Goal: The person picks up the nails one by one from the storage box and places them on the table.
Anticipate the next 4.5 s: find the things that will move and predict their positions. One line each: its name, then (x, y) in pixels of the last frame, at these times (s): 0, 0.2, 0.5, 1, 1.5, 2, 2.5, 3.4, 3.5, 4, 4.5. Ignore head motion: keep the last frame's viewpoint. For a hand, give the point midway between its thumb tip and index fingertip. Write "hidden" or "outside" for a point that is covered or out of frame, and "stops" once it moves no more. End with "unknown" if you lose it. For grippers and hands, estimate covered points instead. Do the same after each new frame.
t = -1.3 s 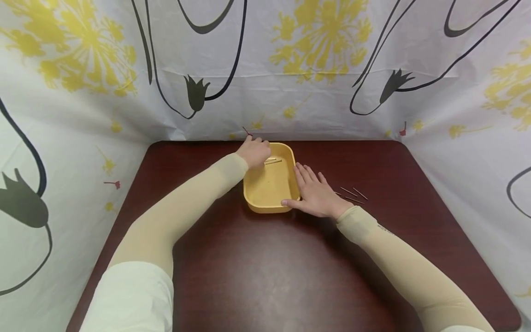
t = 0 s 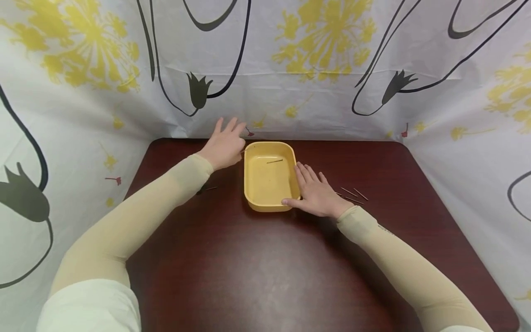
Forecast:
thin metal nail: (241, 145) (236, 143) (217, 149) (207, 166) (205, 187) (203, 192) (203, 193) (203, 193) (203, 193) (203, 193) hidden
left hand: (243, 154) (229, 151) (210, 157) (201, 175) (198, 195) (196, 198) (196, 198) (217, 165) (222, 162) (248, 152) (271, 147)

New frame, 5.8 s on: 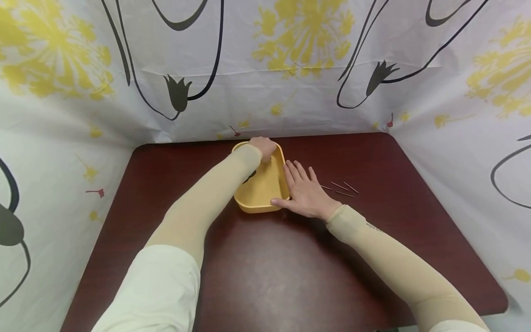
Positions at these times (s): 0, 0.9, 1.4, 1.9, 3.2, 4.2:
thin metal nail: hidden hidden (270, 161) (266, 159) (223, 167) (198, 190)
left hand: (275, 156) (273, 161) (272, 161) (266, 160) (222, 171) (195, 205)

